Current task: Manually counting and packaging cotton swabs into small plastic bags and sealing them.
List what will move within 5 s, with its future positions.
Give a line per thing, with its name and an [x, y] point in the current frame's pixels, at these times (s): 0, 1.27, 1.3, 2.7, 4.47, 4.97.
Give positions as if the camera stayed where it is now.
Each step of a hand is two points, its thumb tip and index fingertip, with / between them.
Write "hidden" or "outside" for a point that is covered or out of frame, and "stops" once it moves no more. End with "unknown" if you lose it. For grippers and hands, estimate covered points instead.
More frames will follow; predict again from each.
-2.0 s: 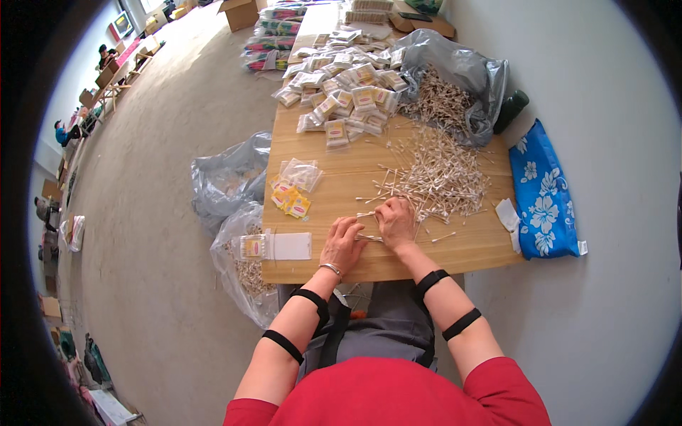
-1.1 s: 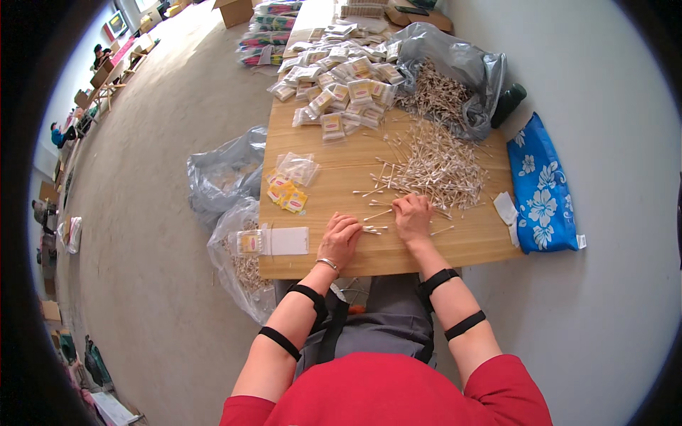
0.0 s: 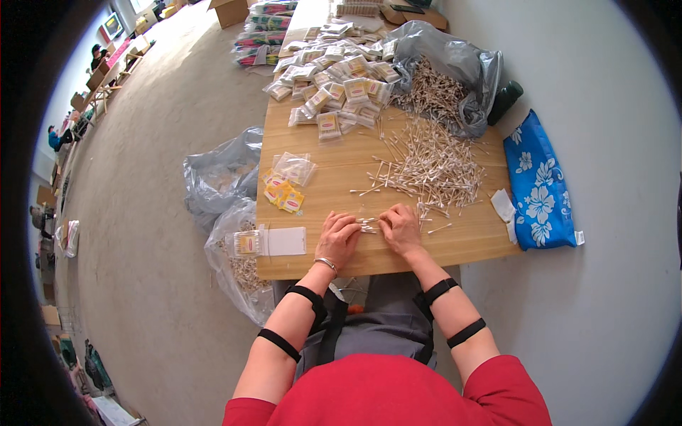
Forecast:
bunch of cotton swabs: [367, 225] [363, 227] [361, 226] [365, 225] [346, 221] [355, 221]
left hand: [359, 231]/[358, 226] [360, 234]/[353, 212] [361, 233]/[353, 210] [352, 226]/[353, 221] [327, 216]/[326, 202] [322, 209]/[322, 195]
right hand: [381, 223]/[382, 219] [380, 210]/[379, 209] [372, 210]/[370, 208] [384, 238]/[381, 234] unknown

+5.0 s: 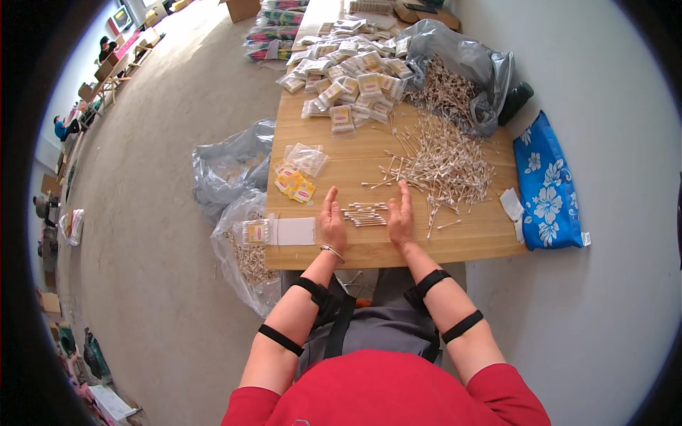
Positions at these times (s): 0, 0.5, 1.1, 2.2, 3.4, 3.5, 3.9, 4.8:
bunch of cotton swabs: [365, 214] [356, 216] [360, 219] [361, 218] [361, 218] [361, 218] [361, 218] [351, 215]
left hand: [332, 201]/[333, 188] [335, 202]/[339, 189] [338, 203]/[344, 190] [359, 221]/[344, 194] [337, 212]/[332, 195] [336, 212]/[332, 196] [335, 211]/[331, 195] [331, 202]/[333, 190]
right hand: [391, 200]/[398, 181] [368, 207]/[366, 195] [373, 207]/[370, 193] [384, 195]/[382, 181] [381, 179]/[383, 178] [383, 176]/[384, 175] [374, 187]/[375, 189] [349, 223]/[355, 198]

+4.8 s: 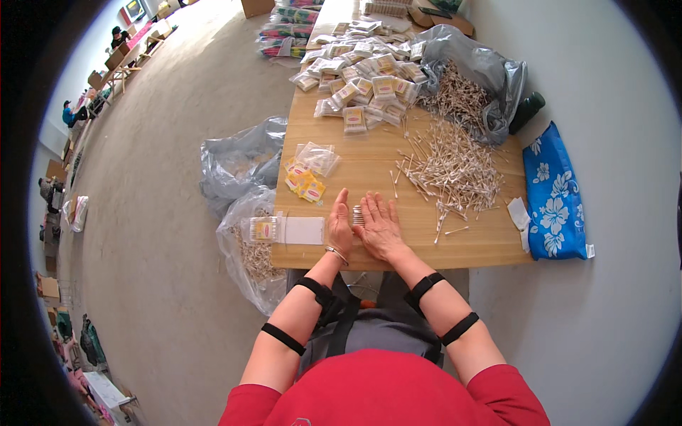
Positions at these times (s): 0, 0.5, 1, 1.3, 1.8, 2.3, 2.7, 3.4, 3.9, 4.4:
left hand: [340, 202]/[343, 190] [340, 202]/[345, 190] [341, 203]/[346, 190] [339, 203]/[344, 190] [340, 204]/[346, 192] [339, 206]/[342, 195] [359, 259]/[357, 233] [369, 257]/[359, 227] [372, 253]/[359, 224] [372, 246]/[358, 217]
right hand: [357, 224]/[364, 199] [380, 200]/[379, 184] [371, 206]/[369, 196] [372, 201]/[367, 194] [360, 236]/[375, 204] [351, 246]/[371, 205] [352, 245]/[372, 204] unknown

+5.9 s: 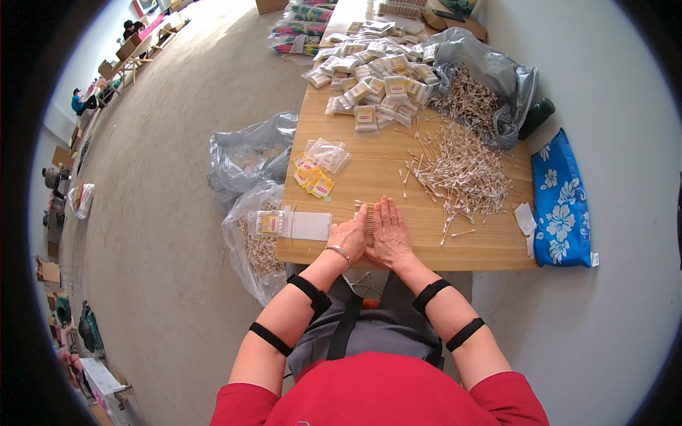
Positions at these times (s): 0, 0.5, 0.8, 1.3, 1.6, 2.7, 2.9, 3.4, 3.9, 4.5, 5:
bunch of cotton swabs: [368, 216] [368, 218] [368, 219] [362, 223] [362, 224] [320, 226] [316, 225] [308, 224] [310, 225] [303, 225] [295, 225]
left hand: [362, 235]/[361, 206] [365, 229]/[360, 212] [364, 220]/[360, 206] [353, 201]/[350, 191] [349, 209]/[349, 196] [303, 206]/[314, 196] [300, 206]/[310, 195] [294, 209]/[303, 198] [297, 210]/[303, 199] [270, 207]/[274, 215] [268, 206]/[276, 218]
right hand: [362, 242]/[380, 203] [360, 243]/[377, 204] [359, 243]/[378, 205] [354, 246]/[377, 206] [355, 246]/[374, 208] [316, 244]/[331, 209] [310, 242]/[328, 209] unknown

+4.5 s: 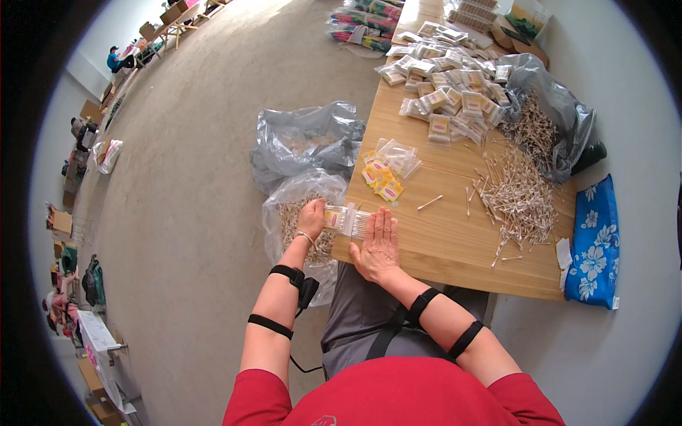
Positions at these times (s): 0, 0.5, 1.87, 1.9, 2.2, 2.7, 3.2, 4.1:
left hand: [323, 198]/[325, 207] [322, 198]/[328, 211] [309, 194]/[332, 191] [310, 194]/[333, 190] [309, 197]/[333, 191] [318, 200]/[318, 193] [421, 229]/[424, 221] [435, 244]/[435, 240]
right hand: [352, 246]/[376, 213] [339, 244]/[363, 211] [355, 209]/[367, 189] [355, 208]/[366, 189] [338, 208]/[351, 187] [394, 205]/[385, 185] [431, 233]/[432, 226] [453, 211]/[454, 199]

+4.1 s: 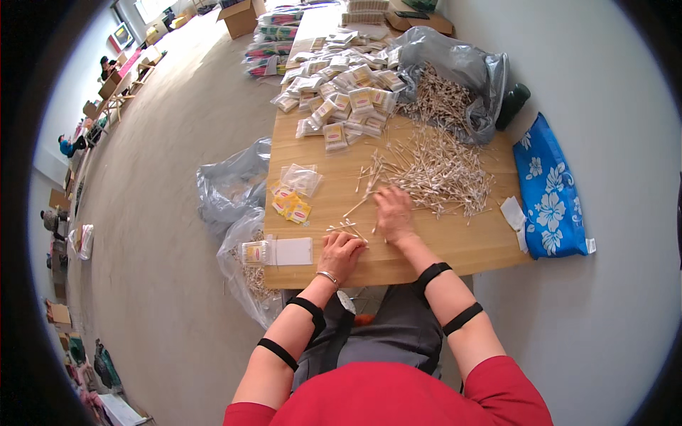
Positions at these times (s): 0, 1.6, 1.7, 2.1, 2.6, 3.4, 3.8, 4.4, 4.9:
bunch of cotton swabs: [347, 230] [357, 240] [357, 240] [362, 242] [370, 244] [363, 243] [352, 244] [355, 243] [358, 242]
left hand: [363, 248]/[362, 245] [365, 249]/[349, 225] [365, 249]/[348, 223] [363, 253]/[354, 231] [369, 255]/[365, 231] [368, 256]/[356, 224] [358, 260]/[347, 222] [340, 243]/[330, 226] [344, 231]/[340, 230]
right hand: [375, 210]/[372, 198] [371, 226]/[371, 224] [368, 226]/[368, 223] [369, 240]/[364, 234] [402, 218]/[403, 214] [375, 229]/[371, 218] [359, 250]/[358, 227] [359, 250]/[370, 220] [360, 253]/[367, 223]

